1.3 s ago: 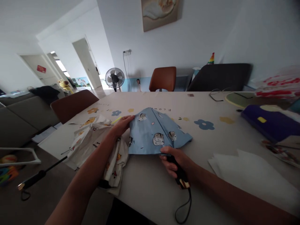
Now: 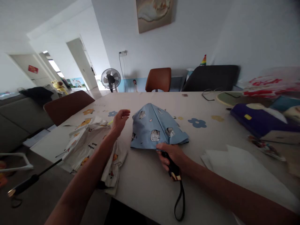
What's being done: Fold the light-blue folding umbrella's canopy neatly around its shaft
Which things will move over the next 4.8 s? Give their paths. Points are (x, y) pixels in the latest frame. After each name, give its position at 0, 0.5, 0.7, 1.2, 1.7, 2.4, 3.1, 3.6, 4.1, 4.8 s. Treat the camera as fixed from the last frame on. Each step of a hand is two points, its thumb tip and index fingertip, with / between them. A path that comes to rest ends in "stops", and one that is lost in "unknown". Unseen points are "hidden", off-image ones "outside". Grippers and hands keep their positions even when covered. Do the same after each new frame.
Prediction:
light-blue folding umbrella: (158, 133) (164, 131) (164, 131) (160, 128) (162, 126) (165, 126) (165, 125) (169, 128) stops
left hand: (130, 117)/(130, 113) (160, 113)/(152, 110) (159, 107)/(158, 112) (155, 110)/(155, 109) (155, 106)/(161, 108) (156, 112)/(164, 115) (149, 108)/(167, 112) (160, 118)/(161, 122) (162, 120)/(167, 123) (163, 118)/(168, 121)
right hand: (157, 146)/(161, 153) (157, 148)/(162, 156) (158, 150)/(163, 155) (155, 146)/(158, 153) (156, 146)/(164, 153) (155, 147)/(153, 148) (157, 143)/(160, 149) (159, 140)/(162, 145) (162, 132)/(156, 146) (160, 140)/(161, 147)

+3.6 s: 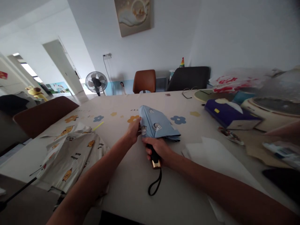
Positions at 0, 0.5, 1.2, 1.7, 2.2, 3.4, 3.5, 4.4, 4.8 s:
light-blue folding umbrella: (151, 128) (149, 128) (151, 128) (150, 131) (153, 131) (170, 99) (166, 99) (148, 130) (149, 130)
left hand: (143, 118)/(145, 122) (145, 120)/(150, 122) (146, 119)/(151, 121) (145, 122)/(148, 124) unknown
right hand: (142, 139)/(145, 144) (144, 132)/(140, 146) (143, 140)/(145, 146) (139, 142)/(138, 145) (142, 145)/(143, 146) (163, 113)/(163, 115) (161, 115)/(162, 117) (144, 144)/(146, 147) (143, 144)/(146, 148)

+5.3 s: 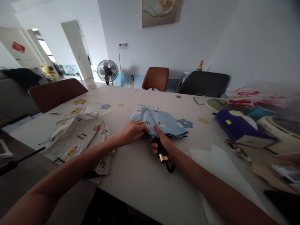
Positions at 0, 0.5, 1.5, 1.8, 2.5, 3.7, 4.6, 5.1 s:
light-blue folding umbrella: (155, 125) (155, 124) (153, 125) (153, 125) (153, 125) (153, 126) (146, 126) (147, 125)
left hand: (144, 131)/(148, 133) (150, 135)/(148, 134) (152, 136)/(150, 136) (150, 135)/(150, 136) (141, 133)/(143, 135) (153, 115)/(152, 107) (141, 99)/(139, 103) (132, 108)/(130, 112)
right hand: (153, 126)/(151, 138) (155, 125)/(151, 138) (149, 132)/(150, 138) (149, 137)/(150, 139) (149, 138)/(153, 141) unknown

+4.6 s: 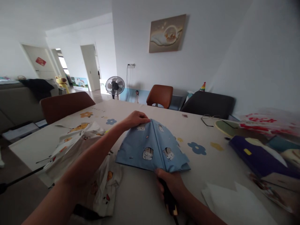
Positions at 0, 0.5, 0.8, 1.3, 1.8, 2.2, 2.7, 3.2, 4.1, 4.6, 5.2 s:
light-blue folding umbrella: (156, 152) (156, 149) (158, 149) (159, 147) (158, 143) (160, 143) (161, 145) (162, 144) (159, 140) (155, 144) (156, 144)
left hand: (151, 121)/(148, 124) (140, 128)/(137, 132) (139, 129)/(137, 132) (135, 127)/(134, 127) (137, 123)/(136, 123) (139, 124)/(140, 122) (161, 138)/(157, 127) (164, 127)/(162, 128) (160, 126)/(159, 127) (146, 112)/(152, 118) (143, 122)/(141, 123)
right hand: (156, 170)/(161, 186) (158, 167)/(163, 183) (159, 165)/(163, 179) (160, 164)/(161, 175) (162, 159)/(163, 168) (158, 158)/(159, 166) (153, 160)/(156, 174) (153, 162)/(157, 176) (151, 161)/(158, 171) (149, 166)/(157, 176) (152, 170)/(160, 179)

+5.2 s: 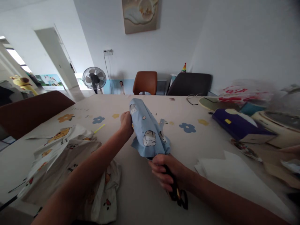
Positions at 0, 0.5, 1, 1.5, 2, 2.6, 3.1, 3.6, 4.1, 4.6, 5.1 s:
light-blue folding umbrella: (151, 134) (167, 122) (165, 121) (167, 119) (155, 128) (158, 127) (156, 133) (158, 133) (158, 135) (161, 134) (167, 139)
left hand: (133, 114)/(131, 115) (160, 122)/(158, 114) (150, 118)/(154, 122) (149, 120)/(149, 120) (144, 120)/(143, 121) (162, 123)/(161, 124) (157, 123)/(155, 124) (158, 124)/(157, 126) (157, 125)/(155, 129) (157, 122)/(158, 127) (183, 135)/(191, 132)
right hand: (152, 163)/(162, 170) (162, 142)/(170, 151) (166, 138)/(175, 151) (169, 136)/(177, 146) (156, 149)/(167, 159) (153, 152)/(160, 157) (151, 151)/(152, 156) (152, 145)/(147, 141) (153, 144)/(153, 154) (152, 146)/(157, 155) (152, 146)/(155, 149)

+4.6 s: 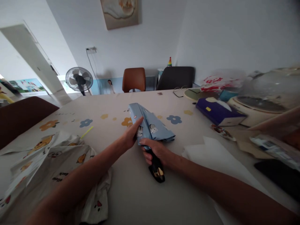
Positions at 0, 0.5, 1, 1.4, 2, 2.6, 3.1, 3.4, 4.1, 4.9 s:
light-blue folding umbrella: (148, 128) (154, 133) (153, 130) (152, 128) (150, 129) (148, 129) (147, 129) (143, 131) (139, 134) (141, 135)
left hand: (143, 117)/(145, 122) (168, 127)/(174, 123) (172, 124)/(177, 125) (170, 113)/(175, 115) (120, 115)/(124, 114) (116, 123)/(118, 125) (115, 131)/(118, 135) (110, 121)/(114, 117) (116, 123)/(114, 126) (112, 120)/(111, 117)
right hand: (140, 141)/(145, 149) (140, 141)/(143, 143) (141, 140)/(143, 143) (140, 141)/(144, 147) (140, 144)/(143, 146) (150, 126)/(145, 143) (142, 139)/(146, 147) (141, 147)/(146, 156) (139, 152)/(144, 160) (138, 149)/(144, 158)

